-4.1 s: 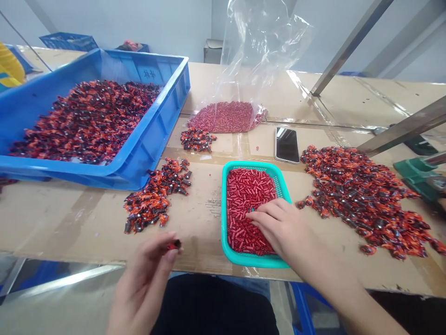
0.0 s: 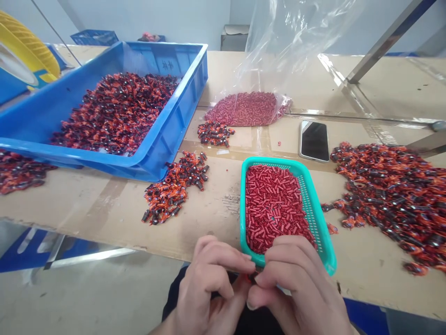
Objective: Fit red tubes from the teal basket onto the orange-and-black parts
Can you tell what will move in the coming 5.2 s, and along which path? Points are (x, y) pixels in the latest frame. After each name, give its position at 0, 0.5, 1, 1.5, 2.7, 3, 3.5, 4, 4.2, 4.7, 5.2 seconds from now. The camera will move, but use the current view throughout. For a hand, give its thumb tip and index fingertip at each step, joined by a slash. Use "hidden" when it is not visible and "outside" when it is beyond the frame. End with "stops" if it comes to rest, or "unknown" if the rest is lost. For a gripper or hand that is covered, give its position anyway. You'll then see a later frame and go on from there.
orange-and-black part: (252, 277) (268, 307) hidden hidden hidden hidden hidden hidden hidden hidden hidden
orange-and-black part: hidden hidden hidden hidden (256, 262) (264, 278) (262, 290) (279, 304) hidden hidden hidden
orange-and-black part: hidden hidden hidden hidden hidden hidden hidden hidden hidden (153, 215) (175, 221)
small red tube: hidden hidden hidden hidden (285, 256) (272, 282) hidden hidden hidden hidden hidden
right hand: (257, 289)/(261, 286) (265, 334)/(247, 313) (351, 208)/(364, 207) (270, 220)/(266, 218) (290, 263)/(289, 262) (274, 289)/(280, 291) (263, 288)/(275, 284) (264, 304)/(260, 271) (344, 219)/(349, 206) (281, 216)/(275, 210) (282, 213)/(280, 217)

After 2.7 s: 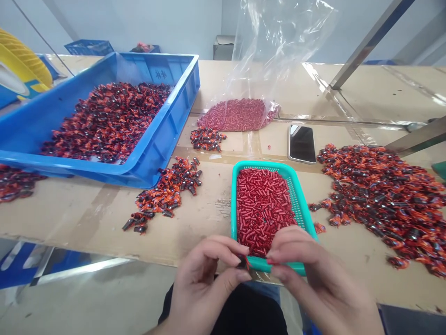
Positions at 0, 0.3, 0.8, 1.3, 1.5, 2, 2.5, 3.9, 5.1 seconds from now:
orange-and-black part: (243, 263) (250, 278) (249, 291) (263, 303) hidden hidden hidden hidden hidden
orange-and-black part: hidden hidden hidden hidden hidden (146, 222) (167, 228) (236, 271) (257, 306)
small red tube: (270, 256) (257, 282) hidden hidden hidden hidden hidden hidden hidden
left hand: (245, 269)/(236, 267) (244, 277)/(237, 287) (238, 286)/(248, 313) unknown
right hand: (275, 263)/(273, 262) (258, 289)/(264, 290) (249, 289)/(261, 284) (249, 304)/(247, 273) (327, 219)/(334, 205) (270, 218)/(265, 212) (270, 215)/(268, 219) (252, 277)/(252, 280) (264, 310)/(238, 302)

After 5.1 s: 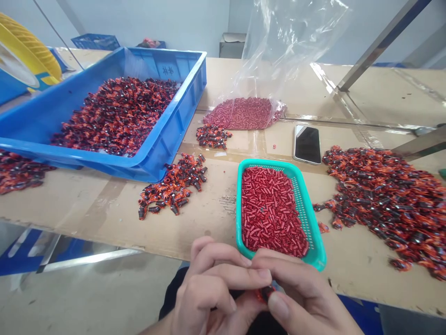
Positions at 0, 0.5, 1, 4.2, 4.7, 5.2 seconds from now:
orange-and-black part: hidden hidden hidden (169, 212) (213, 231) (245, 252)
left hand: (267, 283)/(224, 319) (180, 226)/(172, 225) (136, 219)/(134, 212) (172, 216)/(171, 204) (216, 233)/(209, 227) (235, 252)/(243, 246)

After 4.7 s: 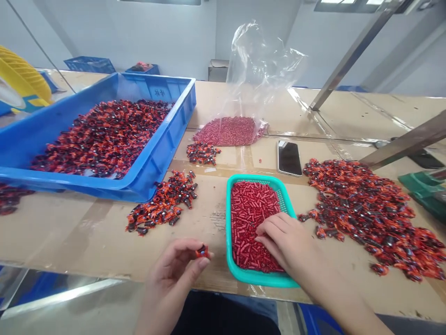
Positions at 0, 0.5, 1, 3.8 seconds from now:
orange-and-black part: (203, 252) (235, 272) (243, 295) hidden
left hand: (206, 255)/(199, 248) (225, 274)/(232, 267) (226, 288)/(232, 315) (171, 223)/(176, 223)
right hand: (259, 231)/(260, 237) (253, 279)/(246, 280) (254, 292)/(250, 302) (318, 223)/(327, 216)

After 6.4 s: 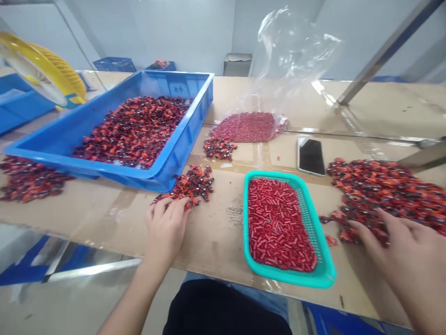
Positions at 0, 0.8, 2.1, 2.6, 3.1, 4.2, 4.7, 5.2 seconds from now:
left hand: (186, 207)/(189, 200) (227, 244)/(221, 240) (264, 285)/(282, 284) (199, 202)/(205, 200) (241, 251)/(239, 247) (263, 315)/(274, 292) (197, 216)/(194, 215) (179, 208)/(178, 209)

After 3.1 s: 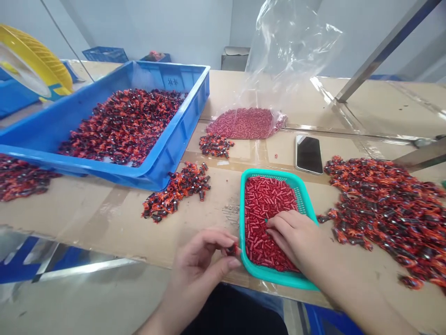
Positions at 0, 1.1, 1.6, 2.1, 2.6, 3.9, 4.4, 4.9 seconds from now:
orange-and-black part: hidden hidden hidden (169, 209) (210, 240) (252, 297) hidden hidden
left hand: (236, 255)/(235, 251) (260, 330)/(271, 301) (190, 218)/(188, 216) (172, 209)/(171, 209) (211, 247)/(198, 241) (246, 292)/(236, 333) (266, 327)/outside (172, 207)/(170, 208)
right hand: (271, 224)/(269, 229) (254, 319)/(242, 288) unknown

